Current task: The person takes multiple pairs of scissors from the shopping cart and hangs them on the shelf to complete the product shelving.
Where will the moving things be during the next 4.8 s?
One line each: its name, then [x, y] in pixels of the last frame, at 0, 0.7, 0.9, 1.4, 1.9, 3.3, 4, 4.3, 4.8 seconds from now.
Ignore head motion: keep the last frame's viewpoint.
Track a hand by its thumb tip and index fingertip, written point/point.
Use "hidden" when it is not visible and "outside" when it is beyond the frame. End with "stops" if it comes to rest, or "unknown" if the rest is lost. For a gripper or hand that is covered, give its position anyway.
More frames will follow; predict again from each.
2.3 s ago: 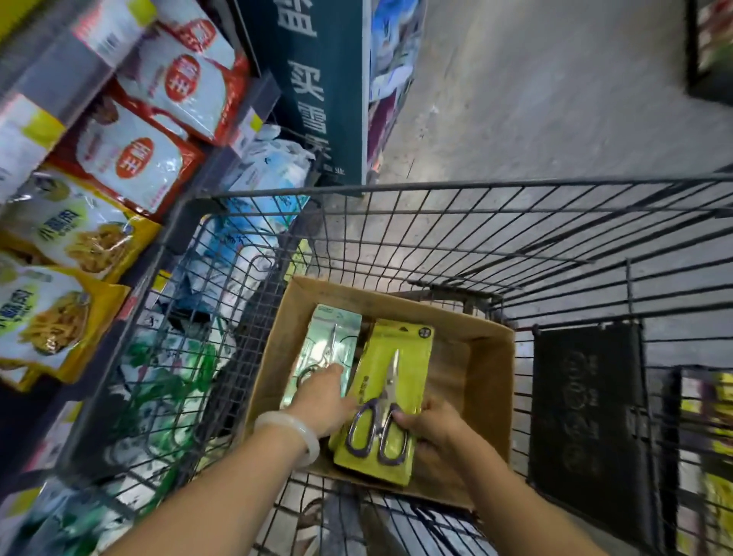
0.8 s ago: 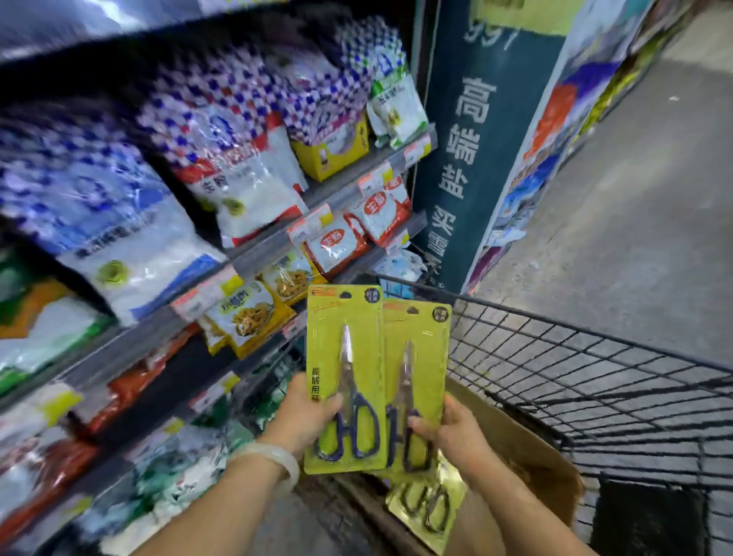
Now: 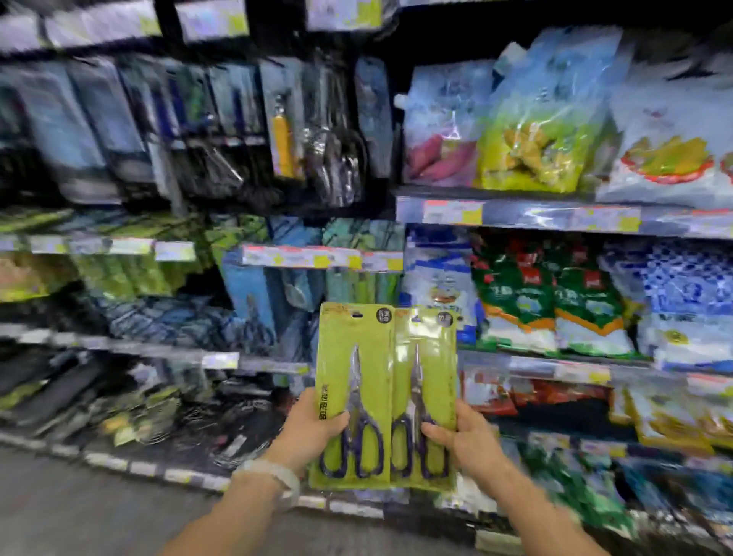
scissors in light green packaging: [354, 395] [132, 357] [130, 339] [130, 319] [146, 319] [151, 320] [154, 324] [147, 321] [171, 321]
scissors in light green packaging: [420, 398] [175, 329] [180, 316] [171, 297] [166, 293] [178, 285] [179, 285] [188, 279] [197, 241]
left hand: [351, 416]/[342, 406] [126, 374]/[120, 356] [122, 352]/[116, 340] [126, 328]/[123, 320] [134, 324]/[136, 315] [138, 332]/[144, 325] [141, 337]/[150, 326] [134, 336]/[143, 323] [156, 338]/[165, 327]
right hand: [422, 433]/[422, 410] [195, 351]/[202, 338] [192, 339]/[215, 328] [201, 330]/[204, 321] [198, 326]/[205, 316] [197, 315]/[218, 309] [182, 310]/[230, 311] [207, 292]/[236, 294] [172, 309]/[186, 316]

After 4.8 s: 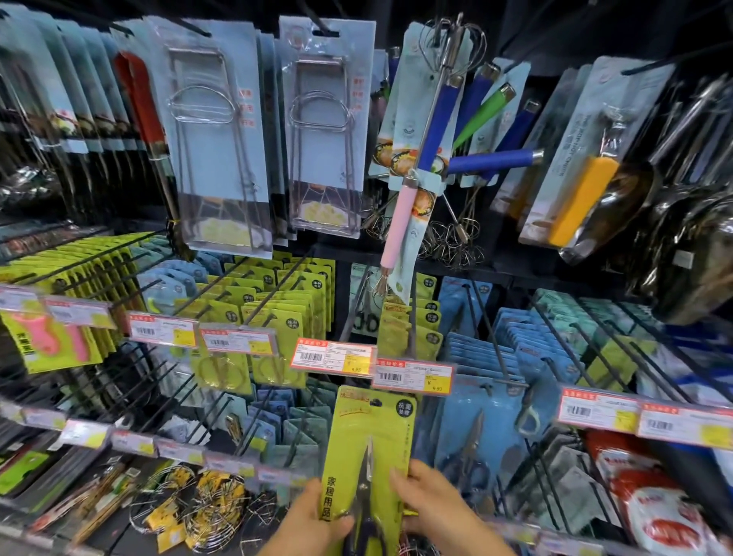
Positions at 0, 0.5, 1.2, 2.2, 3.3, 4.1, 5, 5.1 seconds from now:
scissors in light green packaging: [366, 481] [399, 449] [400, 402] hidden hidden hidden hidden hidden
left hand: [357, 526]/[350, 487] [395, 465]/[374, 432] [378, 414]/[374, 402] outside outside outside outside outside
right hand: [379, 469]/[379, 464] [416, 434]/[413, 426] [430, 449]/[443, 441] outside unknown

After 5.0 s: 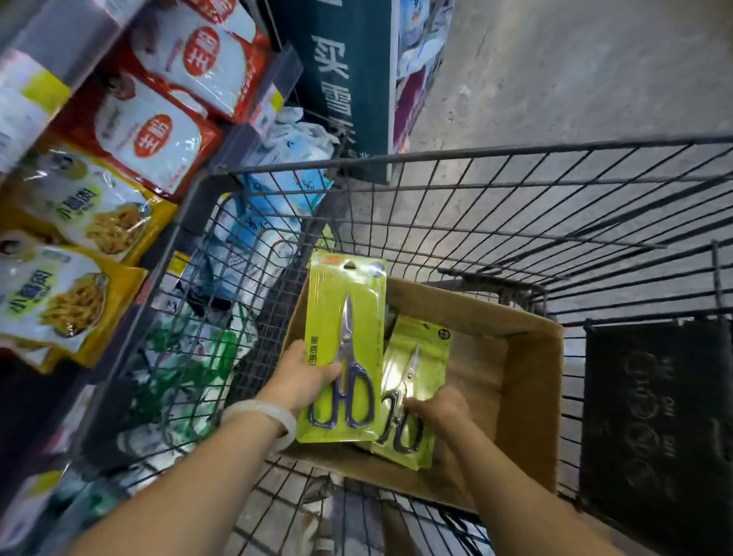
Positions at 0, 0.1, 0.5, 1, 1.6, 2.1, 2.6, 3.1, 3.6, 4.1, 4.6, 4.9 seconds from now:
scissors in light green packaging: [345, 347] [348, 344] [341, 344] [304, 362] hidden hidden hidden hidden hidden hidden hidden hidden
scissors in light green packaging: [410, 390] [406, 387] [410, 386] [415, 461] hidden hidden hidden hidden hidden hidden hidden hidden
left hand: [342, 363]/[328, 346] [345, 360]/[333, 347] [341, 360]/[328, 347] [311, 371]/[296, 356] unknown
right hand: [402, 397]/[423, 397] [403, 397]/[427, 398] [392, 397]/[421, 409] [433, 429]/[427, 414] outside unknown

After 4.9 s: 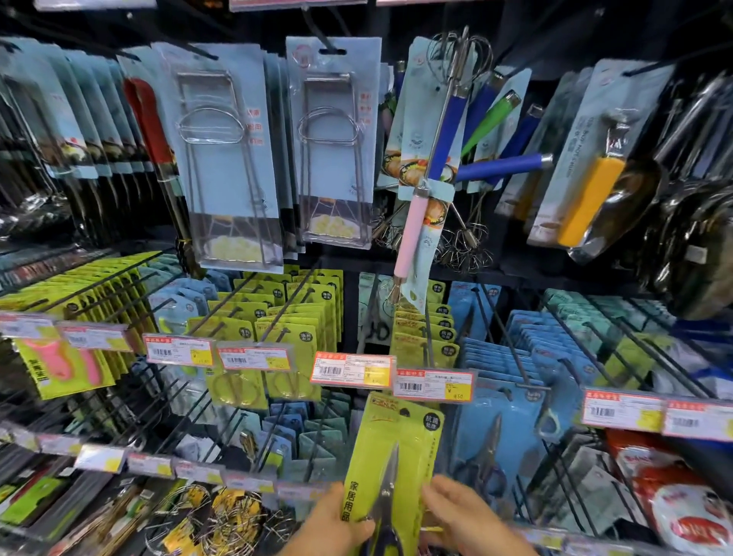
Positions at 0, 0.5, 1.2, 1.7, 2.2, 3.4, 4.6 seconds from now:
scissors in light green packaging: [389, 487] [421, 449] [421, 451] [416, 408] [408, 388] stops
left hand: [378, 517]/[370, 482] [419, 475]/[408, 447] [416, 463]/[407, 445] [400, 444]/[375, 436] outside unknown
right hand: [404, 486]/[405, 491] [444, 446]/[440, 435] [439, 441]/[437, 442] [445, 448]/[450, 448] outside unknown

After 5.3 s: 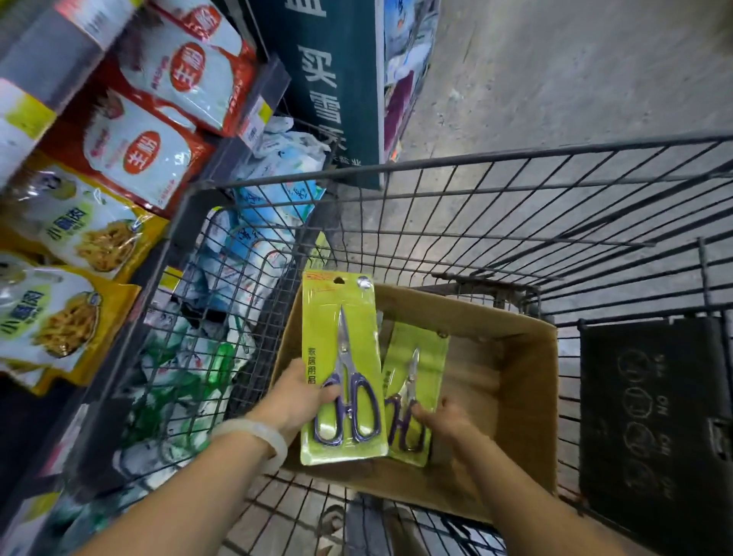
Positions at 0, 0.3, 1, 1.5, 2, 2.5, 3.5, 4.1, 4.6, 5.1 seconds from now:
scissors in light green packaging: [342, 367] [346, 364] [303, 413] outside hidden hidden hidden hidden hidden hidden
scissors in light green packaging: [410, 392] [413, 392] [420, 509] outside hidden hidden hidden hidden hidden hidden
left hand: [342, 381]/[328, 361] [344, 382]/[331, 363] [297, 425]/[270, 393] outside unknown
right hand: [409, 405]/[424, 402] [408, 418]/[418, 417] [450, 473]/[442, 470] [417, 553]/[403, 531] unknown

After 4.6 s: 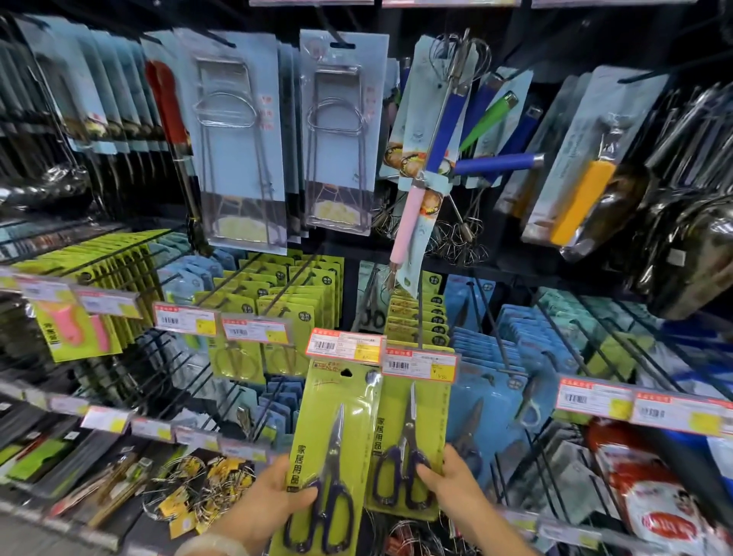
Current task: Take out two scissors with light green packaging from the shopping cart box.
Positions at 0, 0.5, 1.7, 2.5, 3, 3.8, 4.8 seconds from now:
scissors in light green packaging: [332, 456] [348, 449] [378, 460] [406, 431] [402, 387] [468, 416] hidden
scissors in light green packaging: [410, 433] [408, 429] [416, 342] [416, 342] hidden hidden hidden
left hand: [329, 498]/[317, 450] [326, 484]/[320, 454] [356, 488]/[341, 461] [391, 467]/[389, 451] [382, 434]/[365, 415] outside outside
right hand: [412, 467]/[415, 448] [408, 461]/[415, 440] [391, 468]/[389, 459] [423, 430]/[423, 415] [422, 409]/[433, 424] outside unknown

